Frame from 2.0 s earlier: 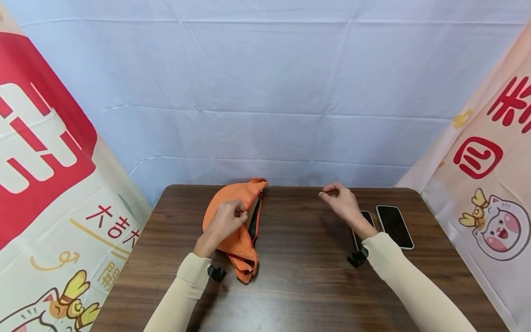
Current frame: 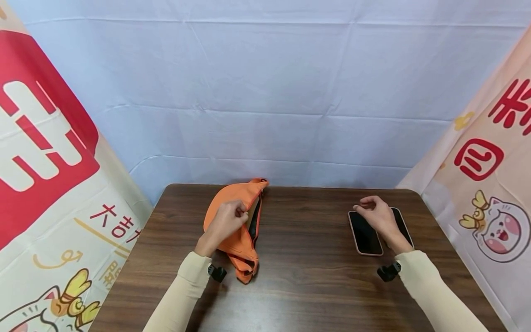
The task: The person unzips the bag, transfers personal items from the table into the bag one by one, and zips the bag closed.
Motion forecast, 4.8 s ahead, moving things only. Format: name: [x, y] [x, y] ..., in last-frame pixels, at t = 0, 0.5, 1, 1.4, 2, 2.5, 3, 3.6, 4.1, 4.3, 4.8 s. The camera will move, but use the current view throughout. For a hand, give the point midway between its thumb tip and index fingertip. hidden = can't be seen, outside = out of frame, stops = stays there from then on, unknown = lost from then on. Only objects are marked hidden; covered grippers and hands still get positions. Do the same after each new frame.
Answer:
right hand: [364, 203] [367, 206] [368, 209] [371, 213] [371, 217] [372, 220] [371, 221] stops

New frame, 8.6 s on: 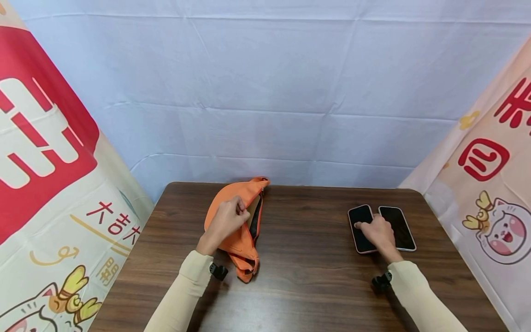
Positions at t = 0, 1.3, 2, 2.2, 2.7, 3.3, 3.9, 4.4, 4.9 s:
smartphone with pink case: [364, 229] [365, 226] [364, 225] [363, 224] [360, 223] [355, 221] [351, 220] [348, 218] [345, 218]
right hand: [371, 221] [369, 220] [369, 219] [369, 218] [366, 215] [361, 213] [357, 211] [355, 210] [351, 209]

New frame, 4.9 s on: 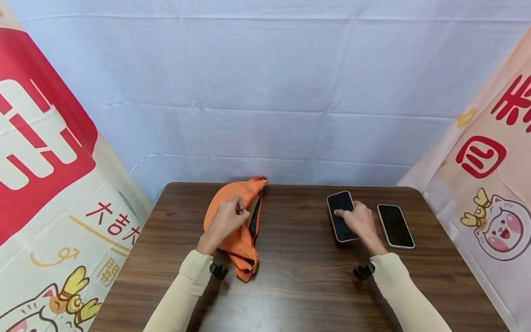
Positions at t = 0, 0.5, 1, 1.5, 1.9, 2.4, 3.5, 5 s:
smartphone with pink case: [344, 217] [340, 216] [338, 215] [335, 213] [333, 213] [331, 212] [327, 211] [319, 210]
right hand: [350, 207] [347, 206] [344, 205] [341, 204] [339, 203] [337, 203] [333, 202] [324, 200]

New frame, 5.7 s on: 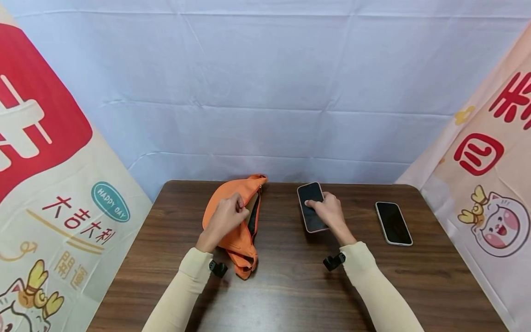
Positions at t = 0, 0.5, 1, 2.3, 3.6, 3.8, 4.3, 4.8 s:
smartphone with pink case: [314, 207] [311, 208] [310, 208] [302, 205] [293, 207] [291, 207] [289, 208] [286, 208]
right hand: [319, 198] [317, 198] [315, 198] [307, 196] [297, 198] [296, 198] [293, 199] [291, 199]

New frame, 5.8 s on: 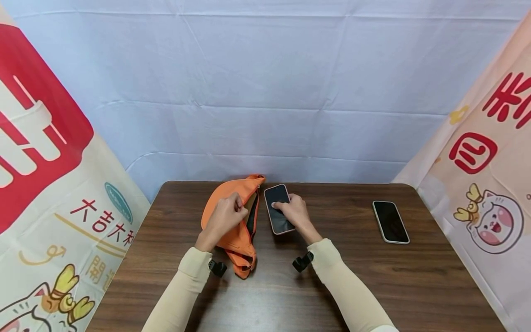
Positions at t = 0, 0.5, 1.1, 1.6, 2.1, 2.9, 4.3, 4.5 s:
smartphone with pink case: [280, 209] [279, 210] [276, 212] [272, 213] [269, 214] [266, 216] [259, 215] [259, 214]
right hand: [284, 201] [282, 202] [280, 203] [277, 204] [274, 206] [270, 209] [265, 208] [264, 208]

